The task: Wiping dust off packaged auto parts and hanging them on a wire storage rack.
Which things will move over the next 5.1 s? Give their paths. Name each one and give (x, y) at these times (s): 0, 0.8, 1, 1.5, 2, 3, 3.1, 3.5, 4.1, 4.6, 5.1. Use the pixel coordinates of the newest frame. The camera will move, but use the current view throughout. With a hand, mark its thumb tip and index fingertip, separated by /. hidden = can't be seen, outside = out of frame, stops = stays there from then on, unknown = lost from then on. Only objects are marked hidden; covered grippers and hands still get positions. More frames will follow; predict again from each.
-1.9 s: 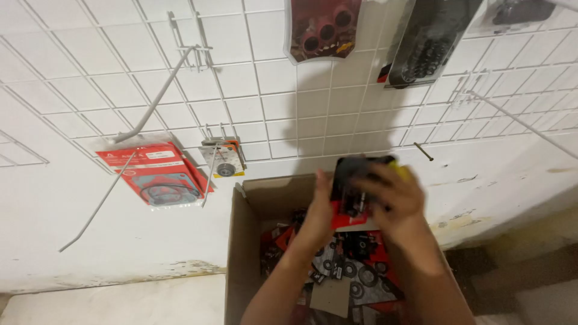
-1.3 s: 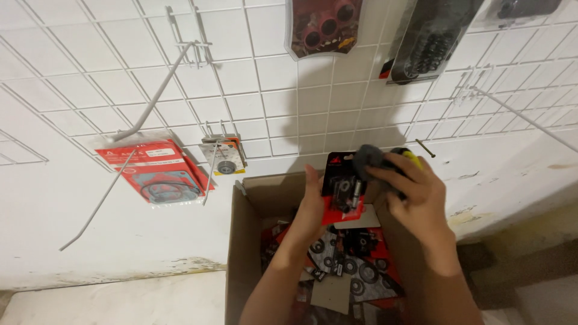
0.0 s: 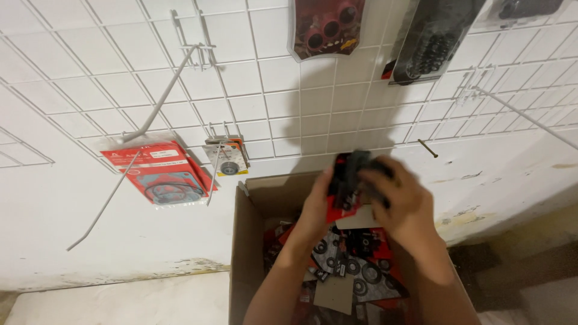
black and red blister pack of parts: (344, 189) (315, 169) (316, 171) (329, 175) (351, 186) (360, 205) (360, 209) (357, 209) (358, 206) (358, 213) (350, 207)
gray and yellow cleaning cloth: (370, 175) (337, 207) (353, 193) (367, 195) (384, 185) (378, 178) (372, 180) (367, 181) (378, 180) (373, 180) (355, 183)
left hand: (327, 162)/(344, 167) (276, 163)/(311, 147) (273, 165)/(309, 139) (290, 155)/(334, 144) (321, 160)/(356, 172) (349, 148)/(355, 163) (350, 150)/(353, 164) (338, 177)/(366, 175) (339, 176)/(368, 176) (344, 170)/(365, 177) (335, 177)/(360, 187)
right hand: (369, 194)/(361, 177) (339, 228)/(334, 212) (346, 208)/(343, 196) (356, 205)/(358, 195) (379, 202)/(379, 187) (382, 199)/(373, 181) (377, 195)/(363, 182) (374, 191)/(358, 172) (382, 198)/(367, 176) (371, 198)/(355, 203) (359, 209)/(345, 210)

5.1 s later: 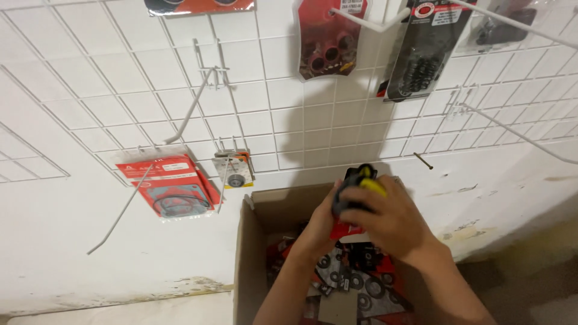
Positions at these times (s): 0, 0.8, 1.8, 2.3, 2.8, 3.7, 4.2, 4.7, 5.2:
black and red blister pack of parts: (350, 212) (329, 188) (343, 194) (340, 193) (354, 206) (353, 208) (352, 208) (348, 202) (359, 221)
gray and yellow cleaning cloth: (354, 188) (359, 218) (378, 193) (353, 200) (369, 177) (358, 177) (375, 183) (363, 198) (358, 186)
left hand: (335, 184)/(359, 193) (301, 174)/(336, 160) (313, 179)/(341, 178) (314, 177)/(344, 178) (333, 183)/(358, 182) (330, 183)/(347, 180) (336, 183)/(364, 186) (327, 179)/(358, 185) (348, 191)/(372, 195)
right hand: (359, 212)/(346, 213) (356, 236)/(342, 217) (370, 196)/(364, 179) (363, 217)/(347, 204) (381, 203)/(359, 182) (355, 187)/(343, 179) (377, 205)/(362, 191) (371, 211)/(356, 195) (358, 207)/(349, 208)

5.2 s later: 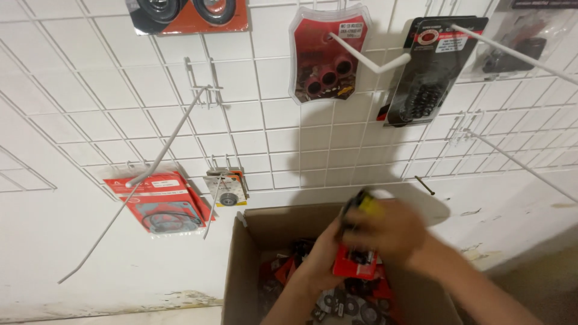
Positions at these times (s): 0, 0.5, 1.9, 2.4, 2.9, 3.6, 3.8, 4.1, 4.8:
black and red blister pack of parts: (357, 248) (349, 221) (344, 223) (357, 235) (355, 236) (321, 204) (331, 198) (326, 201) (338, 227)
gray and yellow cleaning cloth: (357, 212) (351, 223) (364, 226) (364, 205) (360, 205) (359, 195) (362, 199) (317, 238) (356, 214)
left hand: (346, 215)/(372, 221) (333, 199)/(359, 212) (316, 201)/(358, 203) (328, 192)/(341, 208) (334, 209)/(359, 202) (293, 199)/(282, 197) (337, 210)/(329, 185) (304, 204)/(323, 188) (324, 212)/(344, 212)
right hand: (356, 235)/(347, 235) (344, 262)/(329, 247) (375, 234)/(359, 226) (366, 208)/(356, 197) (363, 211)/(350, 203) (334, 195)/(351, 169) (338, 203)/(363, 180) (304, 252)/(305, 239) (342, 223)/(352, 208)

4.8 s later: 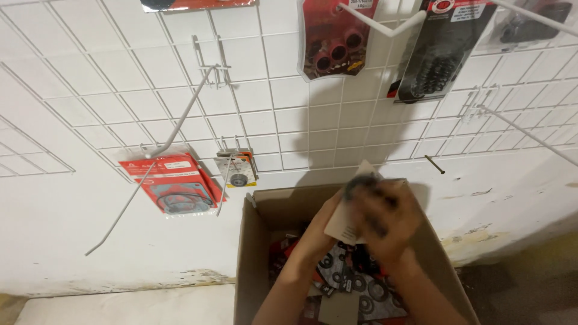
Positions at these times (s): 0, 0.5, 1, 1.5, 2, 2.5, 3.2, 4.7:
black and red blister pack of parts: (348, 209) (359, 196) (357, 194) (335, 198) (335, 199) (358, 218) (352, 224) (364, 201)
gray and yellow cleaning cloth: (367, 196) (326, 228) (333, 218) (356, 204) (379, 191) (390, 193) (377, 203) (355, 215)
left hand: (334, 195)/(353, 194) (343, 203)/(357, 188) (343, 204)/(359, 192) (333, 199)/(353, 190) (333, 195)/(355, 187) (354, 199)/(374, 198) (360, 214)/(373, 203) (348, 195)/(367, 196)
right hand: (352, 204)/(362, 190) (319, 247)/(312, 234) (329, 241)/(321, 228) (347, 220)/(348, 204) (368, 197)/(372, 185) (374, 200)/(379, 189) (366, 225)/(365, 208) (342, 238)/(345, 219)

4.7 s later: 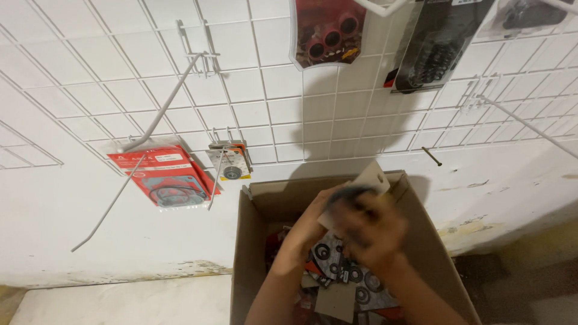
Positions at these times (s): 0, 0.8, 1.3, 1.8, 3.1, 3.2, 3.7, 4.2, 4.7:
black and red blister pack of parts: (359, 191) (338, 192) (364, 186) (362, 192) (361, 195) (355, 190) (355, 189) (342, 181) (317, 171)
gray and yellow cleaning cloth: (350, 205) (361, 195) (371, 244) (388, 240) (384, 174) (378, 182) (360, 187) (340, 202) (369, 180)
left hand: (343, 185)/(363, 186) (332, 178)/(354, 181) (370, 193)/(369, 163) (329, 187)/(315, 159) (343, 174)/(366, 182) (343, 169)/(363, 177) (326, 161)/(357, 174) (303, 165)/(342, 181) (281, 154)/(325, 158)
right hand: (337, 229)/(340, 209) (351, 206)/(352, 191) (375, 192)/(371, 167) (384, 178)/(382, 170) (376, 175)/(377, 170) (372, 186)/(370, 177) (359, 205)/(350, 201) (348, 212)/(329, 224) (371, 197)/(354, 194)

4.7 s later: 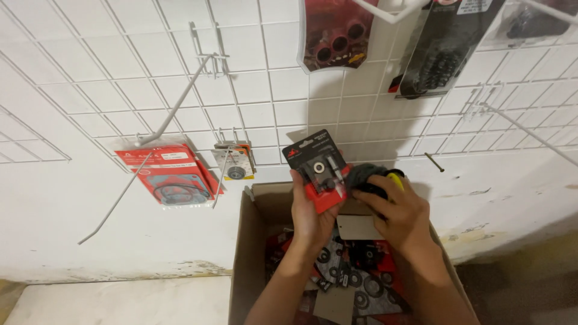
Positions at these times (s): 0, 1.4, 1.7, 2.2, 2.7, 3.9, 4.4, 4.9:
black and red blister pack of parts: (320, 171) (354, 183) (384, 185) (371, 201) (362, 192) (373, 164) (515, 208) outside
gray and yellow cleaning cloth: (371, 181) (361, 197) (375, 192) (389, 183) (394, 179) (375, 294) stops
left hand: (285, 153)/(328, 158) (328, 175)/(362, 181) (361, 187)/(369, 179) (359, 178)/(357, 184) (349, 165)/(357, 178) (367, 164)/(360, 146) (502, 221)/(511, 203) (563, 224)/(567, 209)
right hand: (373, 198)/(356, 195) (356, 215)/(352, 201) (358, 206)/(360, 194) (376, 185)/(379, 183) (385, 179)/(389, 183) (437, 158)/(410, 165) (550, 209)/outside outside

